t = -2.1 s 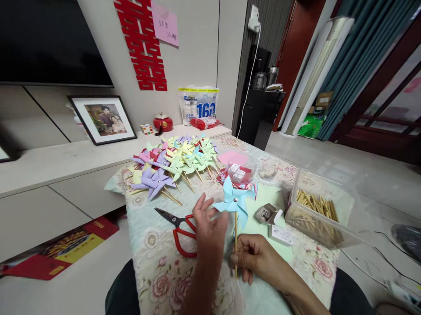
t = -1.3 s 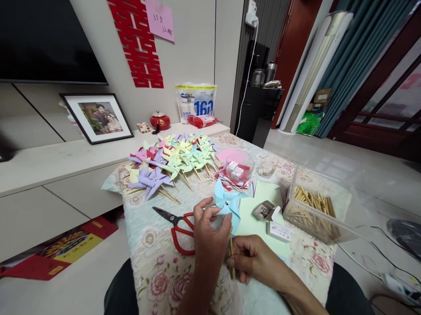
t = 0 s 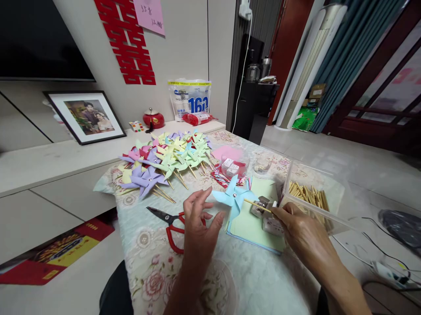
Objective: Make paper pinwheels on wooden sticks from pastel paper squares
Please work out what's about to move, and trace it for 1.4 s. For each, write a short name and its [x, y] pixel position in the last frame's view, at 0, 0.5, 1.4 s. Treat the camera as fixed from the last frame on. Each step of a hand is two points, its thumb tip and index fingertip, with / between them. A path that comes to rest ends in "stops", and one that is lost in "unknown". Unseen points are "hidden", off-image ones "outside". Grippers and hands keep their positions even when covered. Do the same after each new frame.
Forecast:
light blue paper pinwheel on a wooden stick: [236, 197] [231, 203] [235, 187]
left hand: [220, 211]/[211, 191] [226, 215]/[222, 213] [206, 208]/[202, 196]
right hand: [288, 221]/[272, 218] [286, 225]/[271, 222] [271, 219]/[268, 222]

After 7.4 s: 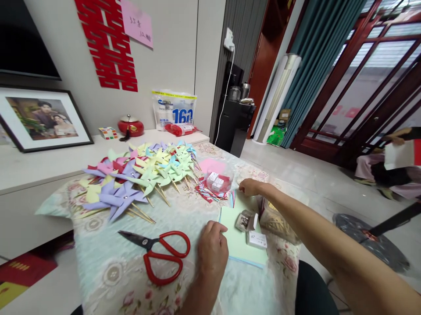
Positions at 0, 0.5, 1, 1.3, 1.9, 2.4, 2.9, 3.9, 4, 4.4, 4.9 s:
pale green paper square: [245, 201] [245, 201] [245, 201] [245, 201] [247, 198] [247, 195] [228, 217] [217, 288] [217, 287] [219, 310] outside
left hand: [215, 237]/[225, 232] [216, 238]/[227, 232] [216, 238]/[227, 232] [216, 238]/[227, 231] [216, 237]/[227, 232] [216, 236]/[226, 231] [202, 239]/[201, 226] [201, 301]/[188, 270] [201, 302]/[187, 272] [193, 314]/[192, 278] outside
right hand: [240, 196]/[240, 192] [242, 192]/[242, 189] [242, 190]/[242, 187] [242, 192]/[242, 189] [243, 188]/[245, 186] [253, 182]/[252, 183] [244, 215]/[243, 221] [248, 289]/[237, 265] [244, 284]/[234, 258] [239, 290]/[231, 280] outside

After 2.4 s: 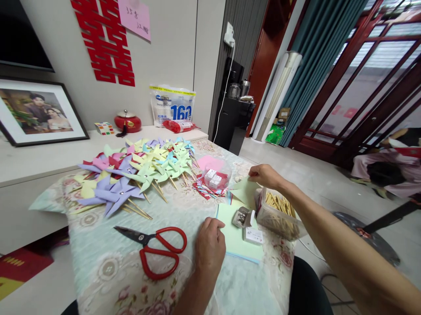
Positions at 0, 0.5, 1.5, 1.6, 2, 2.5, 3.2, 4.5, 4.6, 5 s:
pale green paper square: [245, 192] [225, 213] [212, 283] [212, 282] [214, 304] [210, 309] [213, 287] [213, 289] [213, 288] [214, 286]
left hand: [213, 232]/[223, 227] [199, 235]/[198, 222] [196, 295]/[184, 266] [196, 296]/[183, 267] [188, 308]/[187, 272] outside [200, 291]/[195, 289] outside/[209, 309] outside/[209, 303] outside/[212, 295]
right hand: [250, 179]/[250, 180] [241, 211]/[240, 217] [243, 284]/[233, 260] [239, 278]/[231, 253] [234, 284]/[226, 275] [233, 312]/[219, 311] [228, 290]/[224, 259] outside/[227, 305] [235, 314]/[226, 298] [228, 311]/[224, 295]

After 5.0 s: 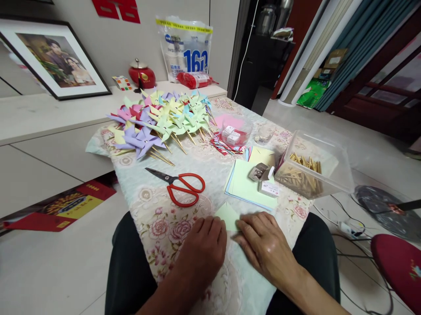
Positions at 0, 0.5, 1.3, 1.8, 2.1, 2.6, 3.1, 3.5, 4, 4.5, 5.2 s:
pale green paper square: [228, 218] [226, 221] [227, 217] [228, 214] [231, 220] [235, 241] [233, 238] [236, 230] [225, 223] stops
left hand: [218, 233]/[225, 223] [213, 248]/[212, 232] [221, 229]/[222, 221] [221, 226]/[226, 218] [218, 224]/[226, 218] [220, 230]/[230, 225] [225, 231]/[230, 233] [224, 232]/[226, 234] [217, 225]/[223, 228] [221, 257]/[227, 239] [225, 267]/[225, 237]
right hand: [238, 235]/[235, 225] [249, 241]/[243, 228] [242, 230]/[235, 223] [244, 223]/[240, 229] [247, 226]/[239, 226] [234, 240]/[229, 216] [230, 235]/[233, 234] [230, 232]/[234, 234] [235, 226]/[229, 230] [236, 249]/[225, 236] [235, 254]/[229, 236]

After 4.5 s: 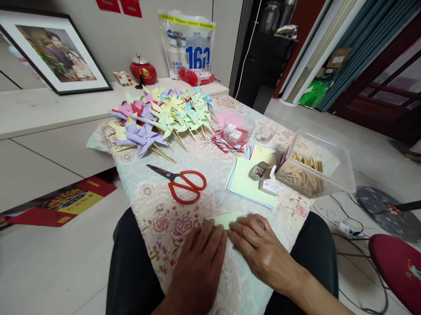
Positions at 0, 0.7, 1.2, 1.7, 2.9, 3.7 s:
pale green paper square: [227, 220] [226, 223] [218, 223] [213, 215] hidden [209, 158]
red-handled scissors: [177, 179] [177, 179] [177, 179] [177, 179] [192, 181] [239, 159]
left hand: [223, 253]/[228, 236] [226, 263]/[226, 234] [214, 252]/[213, 227] [200, 239]/[187, 213] unknown
right hand: [237, 246]/[227, 233] [236, 250]/[231, 233] [232, 235]/[221, 224] [233, 216]/[222, 213] [209, 195]/[202, 187] [221, 164]/[230, 165]

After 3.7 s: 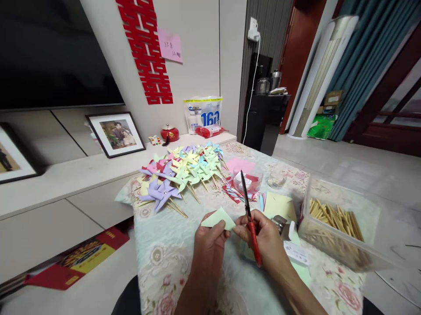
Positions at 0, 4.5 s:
red-handled scissors: [250, 220] [267, 280]
left hand: [226, 220]/[221, 213] [222, 217]/[221, 223]
right hand: [231, 228]/[242, 226] [256, 304]/[257, 303]

